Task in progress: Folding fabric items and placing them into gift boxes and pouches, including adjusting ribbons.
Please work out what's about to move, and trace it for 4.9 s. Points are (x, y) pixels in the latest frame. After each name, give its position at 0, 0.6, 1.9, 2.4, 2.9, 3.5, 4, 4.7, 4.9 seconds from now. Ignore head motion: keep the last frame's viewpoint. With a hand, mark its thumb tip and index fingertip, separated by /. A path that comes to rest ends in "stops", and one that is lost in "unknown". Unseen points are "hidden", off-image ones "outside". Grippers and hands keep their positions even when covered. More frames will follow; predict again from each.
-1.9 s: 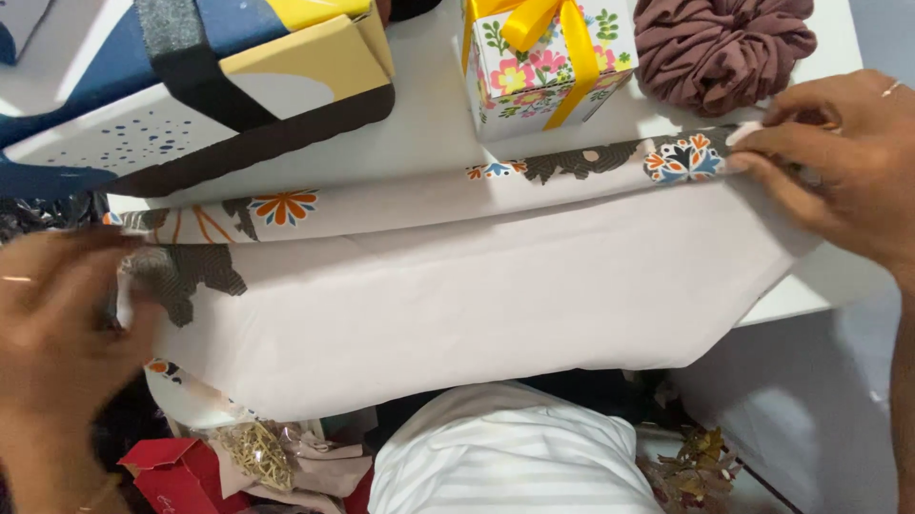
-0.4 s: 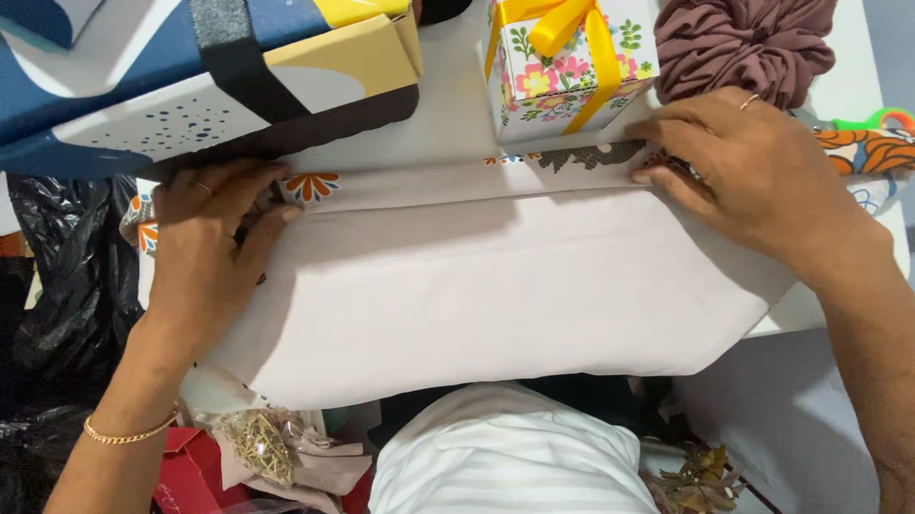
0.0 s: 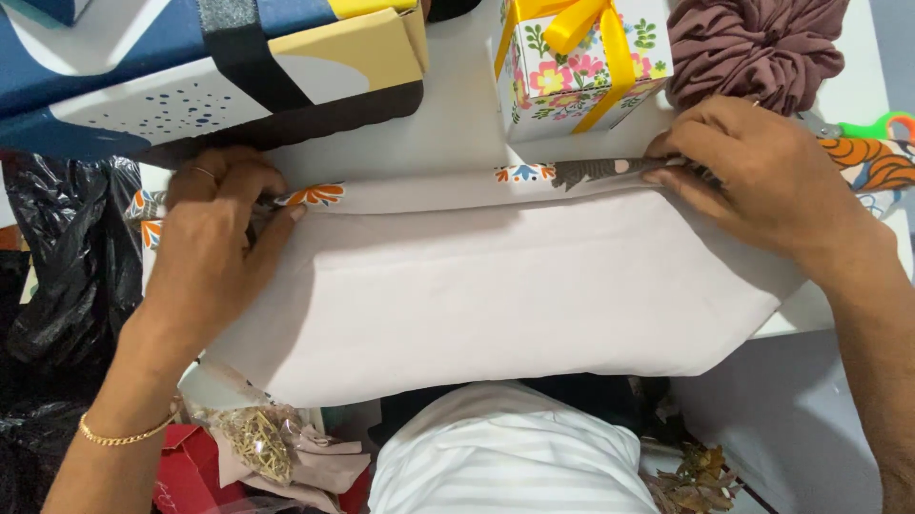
grey and orange floral patterned scarf: (483, 266) (480, 280) (464, 285) (464, 286) (476, 283) (485, 275) (481, 290) (507, 283) (518, 282)
left hand: (294, 207)/(279, 190) (211, 240)/(235, 231) (136, 239)/(131, 230) (161, 256)/(144, 254) (256, 250)/(260, 207) (239, 216)/(233, 204) (188, 264)/(225, 257) (477, 361)/(501, 241) (479, 364)/(501, 239)
right hand: (660, 170)/(665, 151) (693, 206)/(662, 208) (756, 198)/(729, 180) (737, 219)/(722, 195) (709, 217)/(698, 173) (720, 191)/(734, 177) (753, 243)/(721, 229) (723, 257)/(673, 229) (656, 290)/(633, 233)

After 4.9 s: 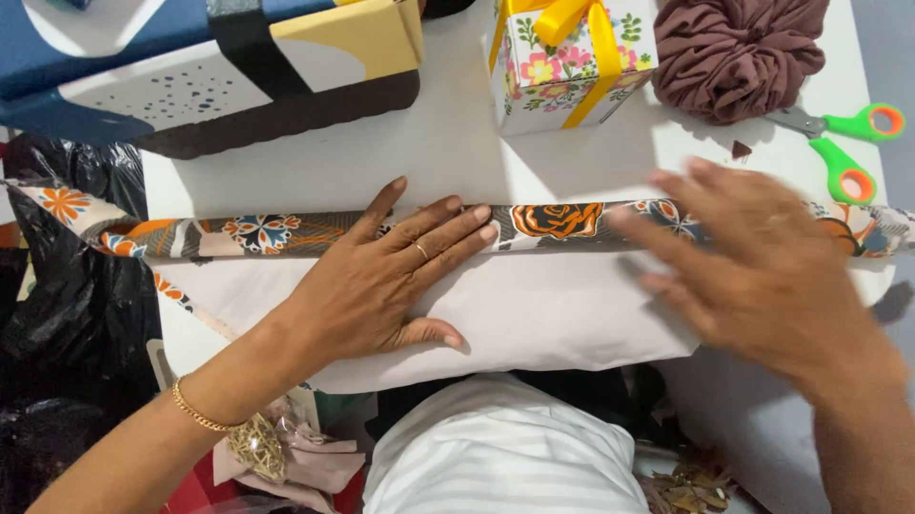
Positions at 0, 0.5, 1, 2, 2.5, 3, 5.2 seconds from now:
grey and orange floral patterned scarf: (508, 271) (478, 272) (477, 271) (466, 284) (463, 288) (455, 287) (447, 195)
left hand: (468, 350)/(490, 228) (342, 247)/(358, 220) (324, 234)/(315, 205) (136, 278)/(171, 265) (123, 275)/(113, 259) (166, 246)/(152, 212) (257, 251)/(269, 257)
right hand: (640, 278)/(617, 222) (643, 232)/(619, 185) (637, 227)/(638, 192) (771, 253)/(737, 223) (789, 260)/(772, 232) (785, 296)/(757, 223) (777, 251)/(741, 189)

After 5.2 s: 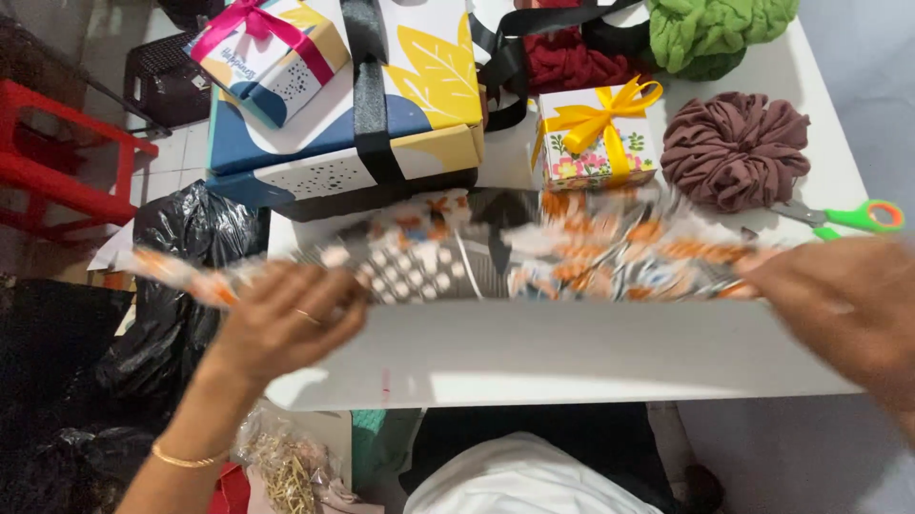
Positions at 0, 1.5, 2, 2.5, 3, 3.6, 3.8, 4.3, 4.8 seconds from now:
grey and orange floral patterned scarf: (500, 257) (508, 270) (504, 269) (505, 274) (509, 274) (543, 275) (553, 275) (542, 281) (532, 285)
left hand: (352, 289)/(363, 293) (644, 423)/(632, 310) (625, 396)/(622, 312) (614, 422)/(627, 309) (719, 425)/(717, 307) (727, 408)/(725, 302) (738, 411)/(732, 308) (776, 432)/(786, 317) (735, 432)/(783, 319)
right hand: (787, 320)/(747, 266) (709, 353)/(685, 321) (596, 393)/(602, 312) (702, 378)/(741, 299) (717, 362)/(755, 299) outside outside outside (913, 307)/outside

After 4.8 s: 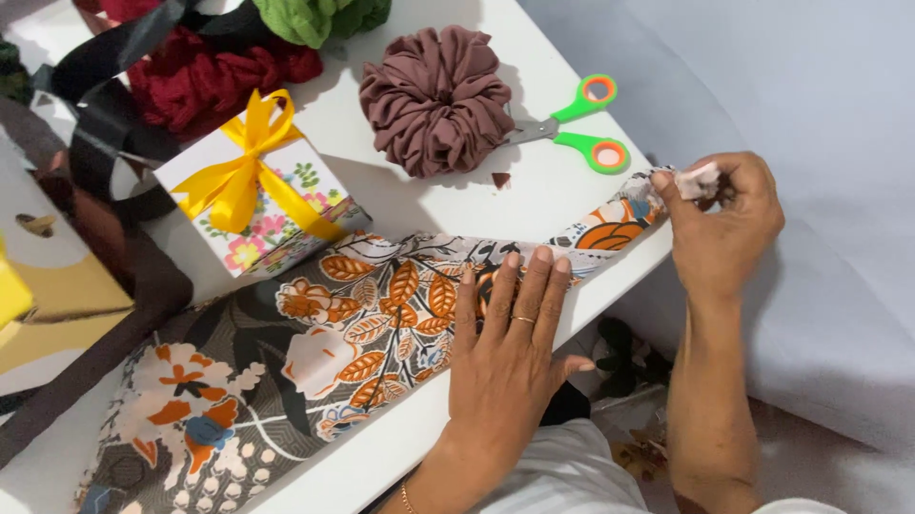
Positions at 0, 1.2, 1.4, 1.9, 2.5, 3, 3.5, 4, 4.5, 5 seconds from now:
grey and orange floral patterned scarf: (340, 354) (331, 353) (330, 355) (328, 353) (323, 357) (316, 354) (312, 362) (312, 359) (311, 362) (324, 359)
left hand: (587, 372)/(564, 265) (574, 365)/(563, 262) (573, 365)/(564, 261) (573, 366)/(563, 262) (573, 363)/(561, 262) (558, 391)/(530, 289) (555, 383)/(526, 283) (568, 369)/(526, 273) (526, 400)/(481, 304) (499, 429)/(433, 341)
right hand: (657, 173)/(696, 177) (644, 208)/(652, 191) (636, 226)/(629, 199) (627, 223)/(641, 204) (602, 249)/(603, 236) (582, 254)/(620, 215) (571, 276)/(569, 250) (564, 282)/(563, 261) (550, 282)/(570, 238) (554, 273)/(594, 235)

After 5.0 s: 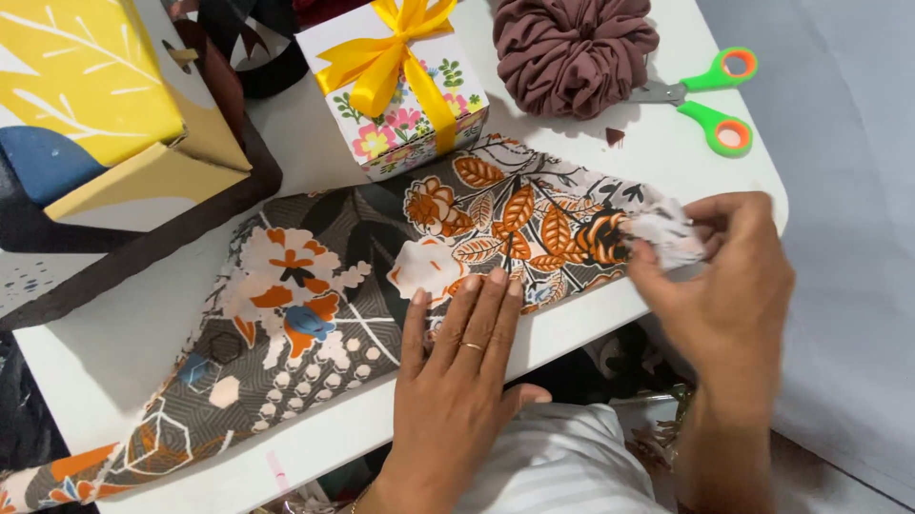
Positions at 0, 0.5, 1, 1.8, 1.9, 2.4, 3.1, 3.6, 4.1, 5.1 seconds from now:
grey and orange floral patterned scarf: (393, 283) (389, 284) (436, 283) (433, 280) (434, 278) (439, 278) (416, 280) (384, 301) (374, 320) (368, 317)
left hand: (562, 388)/(515, 287) (558, 385)/(517, 287) (591, 398)/(561, 299) (579, 384)/(562, 294) (576, 384)/(562, 294) (557, 393)/(530, 304) (512, 396)/(481, 317) (437, 402)/(415, 341) (283, 442)/(219, 401) (395, 431)/(404, 377)
right hand: (643, 248)/(701, 216) (603, 268)/(633, 245) (624, 254)/(690, 212) (597, 270)/(645, 226) (594, 278)/(630, 236) (570, 305)/(584, 269) (524, 328)/(569, 277) (461, 370)/(457, 345) (478, 332)/(444, 351) (476, 352)/(436, 375)

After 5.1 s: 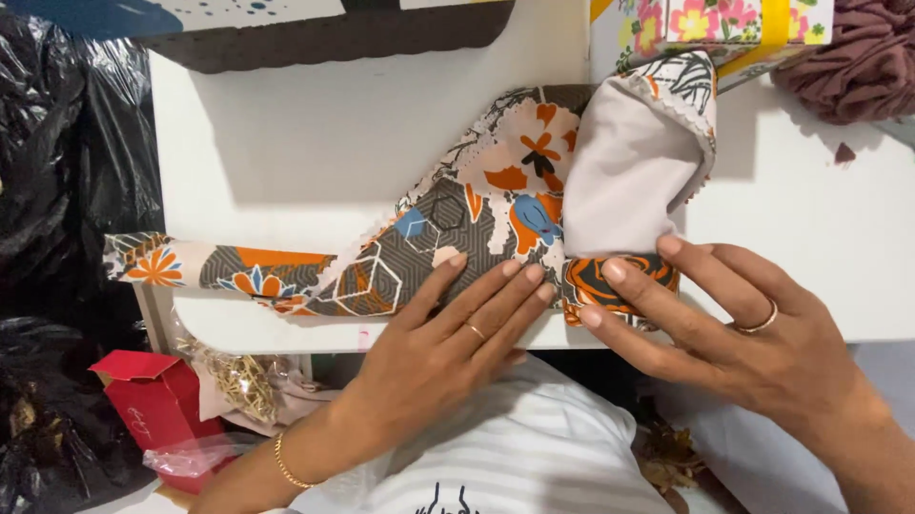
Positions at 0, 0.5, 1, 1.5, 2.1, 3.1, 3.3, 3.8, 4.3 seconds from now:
grey and orange floral patterned scarf: (536, 221) (501, 201) (427, 189) (412, 203) (452, 179) (447, 195) (424, 164) (386, 205) (393, 223)
left hand: (515, 344)/(551, 297) (480, 345)/(477, 275) (441, 334)/(424, 285) (360, 344)/(334, 290) (200, 257)/(133, 215) (368, 268)/(333, 226) (330, 276)/(295, 227) (337, 269)/(274, 225) (325, 273)/(276, 238)
right hand: (627, 305)/(593, 308) (563, 313)/(511, 293) (447, 301)/(436, 300) (481, 295)/(391, 307) (481, 342)/(376, 327) (500, 342)/(382, 353) (439, 341)/(359, 333) (356, 365)/(332, 348) (396, 348)/(317, 346)

